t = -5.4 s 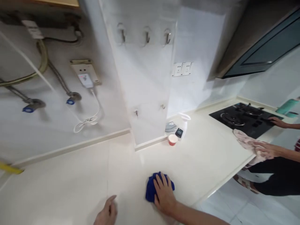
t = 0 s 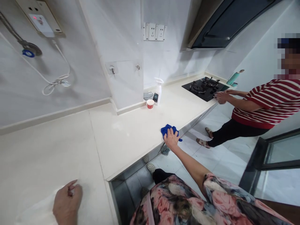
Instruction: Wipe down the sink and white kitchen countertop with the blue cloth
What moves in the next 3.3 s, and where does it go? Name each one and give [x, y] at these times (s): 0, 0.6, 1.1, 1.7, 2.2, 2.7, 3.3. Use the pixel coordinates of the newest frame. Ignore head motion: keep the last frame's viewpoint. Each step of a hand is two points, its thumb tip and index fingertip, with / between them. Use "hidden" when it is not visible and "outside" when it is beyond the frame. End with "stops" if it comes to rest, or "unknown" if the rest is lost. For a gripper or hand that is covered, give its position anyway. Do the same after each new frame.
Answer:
blue cloth: [169, 132] [147, 143] [174, 146] [150, 122] [146, 120] [133, 131] [112, 109]
left hand: [77, 185]/[76, 183] [75, 187]/[76, 183] [76, 187]/[77, 184] [77, 188]/[75, 185] [90, 179]/[88, 174] [124, 135]/[125, 133] [87, 110]/[72, 107]
right hand: [166, 134]/[169, 129] [144, 146]/[142, 142] [175, 137]/[171, 139] [156, 116]/[154, 119] [147, 104]/[145, 105] [134, 110]/[134, 110] [131, 96]/[134, 96]

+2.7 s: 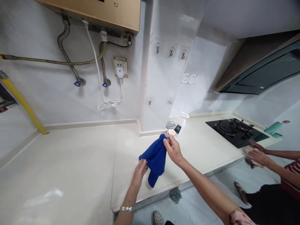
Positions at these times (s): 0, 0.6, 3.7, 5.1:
blue cloth: [155, 158] [145, 133] [144, 148] [161, 171]
left hand: [145, 160]/[145, 157] [127, 129]/[117, 124] [90, 192]/[78, 190] [91, 191]/[81, 189]
right hand: [164, 139]/[162, 138] [163, 125]/[164, 125] [132, 148]/[135, 141] [151, 176]/[149, 166]

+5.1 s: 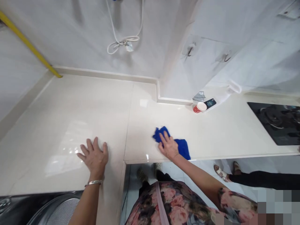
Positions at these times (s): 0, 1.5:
blue cloth: [172, 142] [169, 123]
right hand: [161, 143]/[161, 134] [160, 127]/[156, 120]

